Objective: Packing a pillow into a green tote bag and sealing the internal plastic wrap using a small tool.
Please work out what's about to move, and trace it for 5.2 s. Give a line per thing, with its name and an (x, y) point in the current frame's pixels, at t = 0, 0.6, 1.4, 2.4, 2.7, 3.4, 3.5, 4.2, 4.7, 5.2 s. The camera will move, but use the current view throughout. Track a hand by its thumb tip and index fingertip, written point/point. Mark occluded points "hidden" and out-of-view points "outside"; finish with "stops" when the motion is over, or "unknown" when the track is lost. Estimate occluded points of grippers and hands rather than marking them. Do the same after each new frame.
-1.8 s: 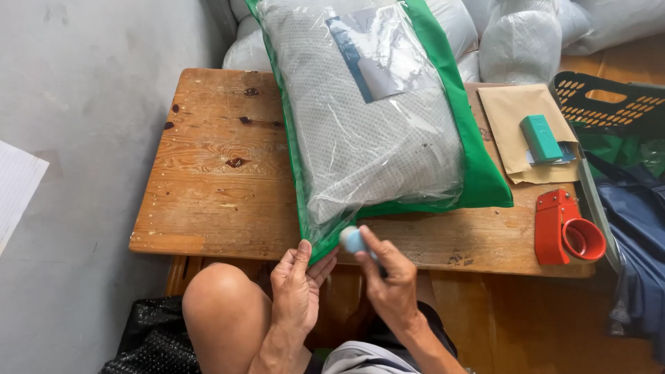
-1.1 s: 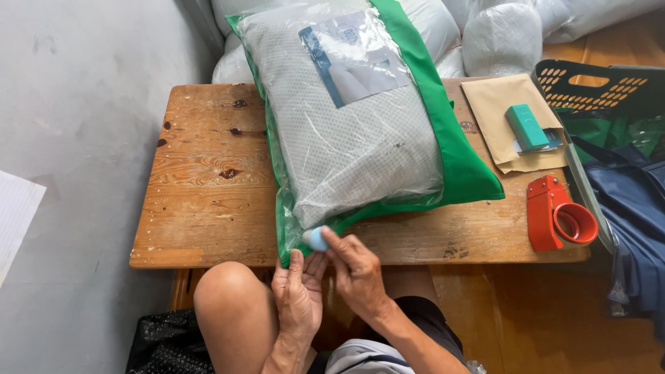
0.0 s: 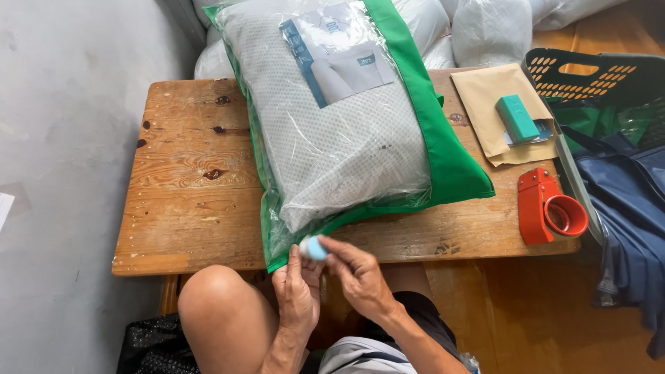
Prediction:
small light blue brush: (321, 250) (347, 257) (324, 293) (332, 250) (355, 229) (334, 244) (342, 243) (339, 257) (349, 279) (350, 238)
left hand: (294, 247)/(313, 243) (293, 247)/(311, 238) (294, 247)/(313, 247) (294, 245)/(314, 251) (307, 242)/(326, 243) (315, 238)/(330, 243) (316, 239)/(333, 249) (310, 234)/(330, 233) (317, 235)/(330, 226) (320, 236)/(340, 234)
right hand: (329, 258)/(319, 238) (349, 270)/(338, 248) (328, 304)/(324, 305) (336, 253)/(329, 254) (355, 235)/(359, 242) (335, 250)/(332, 253) (342, 246)/(342, 249) (341, 263)/(334, 250) (360, 284)/(345, 271) (354, 253)/(350, 228)

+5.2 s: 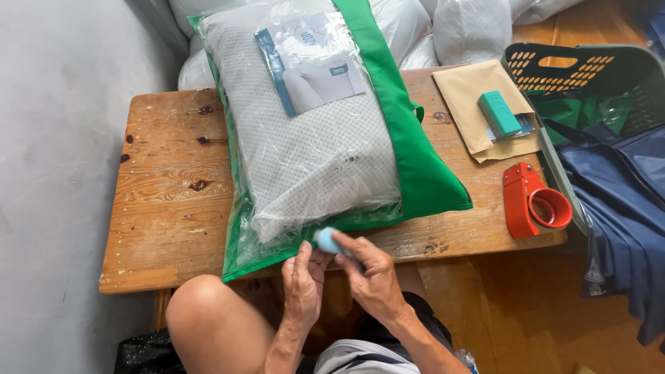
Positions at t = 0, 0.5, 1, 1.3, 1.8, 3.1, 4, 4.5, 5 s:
pillow in green and clear tote bag: (310, 118) (309, 120) (310, 120) (309, 119) (308, 120) (304, 124) (309, 124) (308, 128) (289, 139)
small light blue brush: (334, 243) (357, 236) (392, 224) (379, 228) (401, 220) (413, 236) (433, 255) (409, 279) (454, 236)
left hand: (305, 242)/(325, 239) (303, 244)/(330, 239) (319, 224)/(344, 222) (329, 225)/(336, 241) (352, 216)/(368, 211) (383, 221)/(397, 224) (398, 221)/(418, 221) (396, 228)/(406, 238) (270, 264)/(252, 261)
right hand: (338, 257)/(333, 233) (361, 248)/(358, 225) (392, 234)/(393, 214) (382, 241)/(383, 218) (400, 233)/(406, 211) (413, 248)/(417, 227) (435, 269)/(432, 246) (419, 289)/(404, 269) (433, 240)/(430, 233)

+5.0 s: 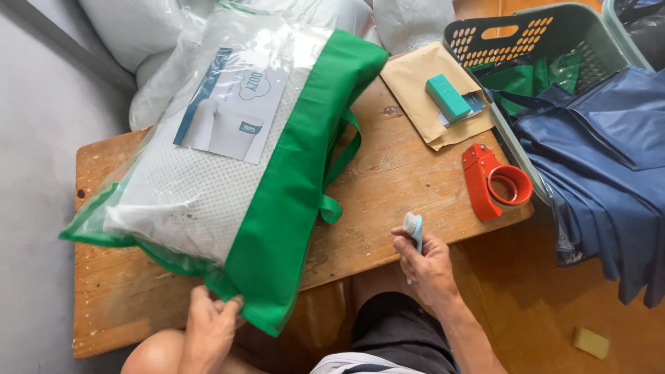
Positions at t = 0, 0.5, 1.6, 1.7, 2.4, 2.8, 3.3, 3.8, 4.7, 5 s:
pillow in green and clear tote bag: (237, 164) (236, 158) (244, 145) (243, 147) (250, 144) (247, 142) (244, 145) (246, 150) (235, 150) (235, 153)
small light blue brush: (416, 233) (379, 140) (390, 238) (381, 250) (276, 246) (273, 225) (253, 226) (256, 239) (242, 240) (261, 226)
left hand: (240, 296)/(222, 296) (237, 257)/(170, 245) (272, 249)/(276, 251) (274, 248)/(280, 248) (262, 254)/(259, 237) (267, 251)/(265, 234) (266, 243)/(265, 231) (260, 241)/(264, 233) (259, 238)/(259, 232) (259, 237)/(259, 232)
right hand: (396, 241)/(393, 234) (350, 144)/(368, 138) (379, 251)/(386, 247) (371, 262)/(379, 259) (284, 252)/(281, 230) (272, 231)/(279, 217) (258, 231)/(254, 217) (262, 245)/(258, 230) (249, 246)/(238, 229) (267, 229)/(259, 215)

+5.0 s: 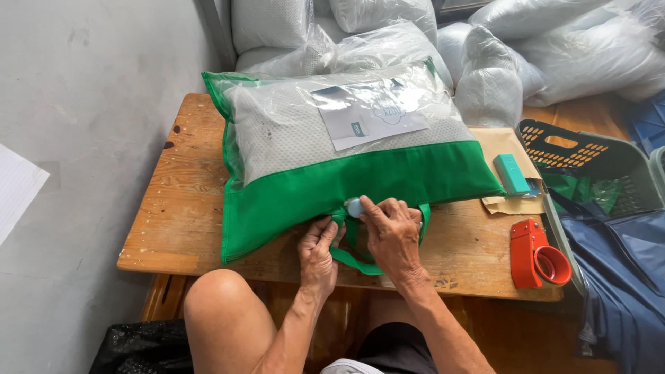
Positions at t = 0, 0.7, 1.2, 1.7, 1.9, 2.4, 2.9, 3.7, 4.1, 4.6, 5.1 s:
pillow in green and clear tote bag: (348, 145) (348, 147) (351, 149) (350, 154) (348, 149) (349, 158) (348, 161) (347, 161) (346, 159) stops
small light blue brush: (357, 210) (326, 220) (351, 215) (358, 218) (344, 250) (339, 250) (340, 240) (348, 265) (354, 271) (360, 277) (375, 283)
left hand: (336, 221)/(336, 218) (334, 224)/(334, 216) (338, 227)/(337, 223) (337, 233)/(338, 226) (334, 239)/(335, 226) (333, 224)/(335, 226) (330, 229)/(328, 228) (347, 240)/(332, 231) (333, 239)/(323, 231) (344, 256)/(343, 252) (344, 253)/(343, 247)
right hand: (360, 215)/(360, 200) (331, 222)/(330, 211) (356, 218)/(354, 204) (361, 223)/(363, 206) (348, 252)/(348, 242) (342, 254)/(342, 247) (346, 244)/(351, 245) (354, 269)/(357, 270) (360, 273)/(359, 261) (368, 279)/(364, 265) (376, 288)/(379, 275)

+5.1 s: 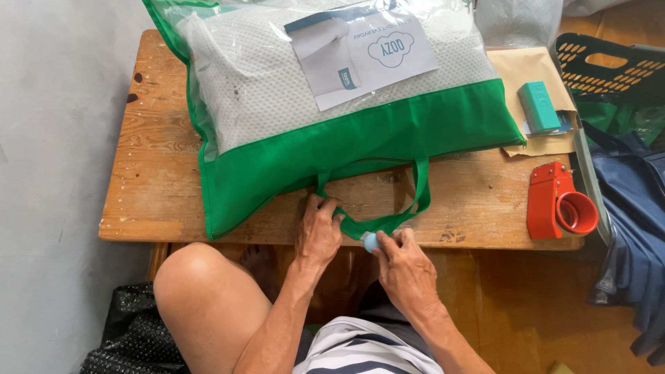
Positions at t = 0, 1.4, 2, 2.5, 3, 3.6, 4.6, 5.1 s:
pillow in green and clear tote bag: (337, 101) (341, 107) (338, 110) (340, 114) (339, 114) (336, 113) (333, 110) (333, 117)
small light blue brush: (374, 244) (345, 239) (347, 229) (362, 225) (388, 200) (372, 211) (376, 212) (443, 176)
left hand: (340, 214)/(339, 207) (330, 240)/(336, 235) (338, 238)/(339, 234) (340, 234)/(334, 237) (340, 235)/(334, 238) (340, 238)/(335, 239) (365, 222)/(361, 217) (368, 228)/(366, 218)
right hand: (376, 250)/(379, 236) (356, 244)/(345, 226) (353, 234)/(347, 223) (366, 230)/(359, 220) (392, 207)/(389, 196) (378, 217)/(374, 208) (381, 217)/(379, 207) (451, 187)/(447, 182)

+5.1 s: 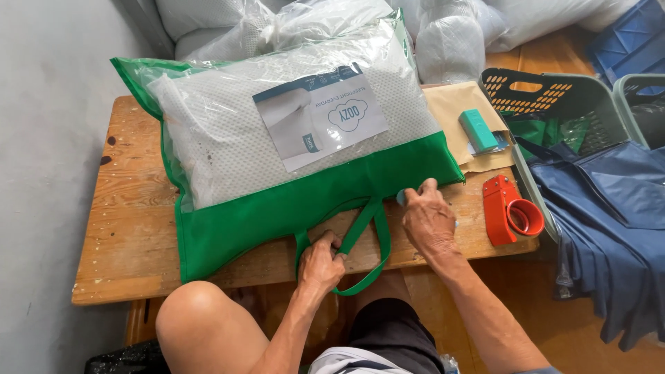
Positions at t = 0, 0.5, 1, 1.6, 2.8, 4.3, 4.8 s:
pillow in green and clear tote bag: (299, 156) (298, 158) (296, 157) (292, 158) (293, 159) (302, 139) (304, 138)
small light blue brush: (405, 198) (378, 220) (377, 209) (407, 191) (408, 200) (333, 253) (372, 247)
left hand: (343, 255)/(341, 246) (357, 274)/(350, 278) (357, 275)/(350, 282) (359, 284)/(350, 291) (346, 282)/(330, 293) (281, 184)/(254, 172) (259, 218)/(255, 221)
right hand: (414, 207)/(409, 203) (387, 220)/(375, 214) (384, 209)/(377, 204) (413, 196)/(407, 184) (409, 206)/(414, 193) (316, 251)/(320, 253) (365, 255)/(362, 246)

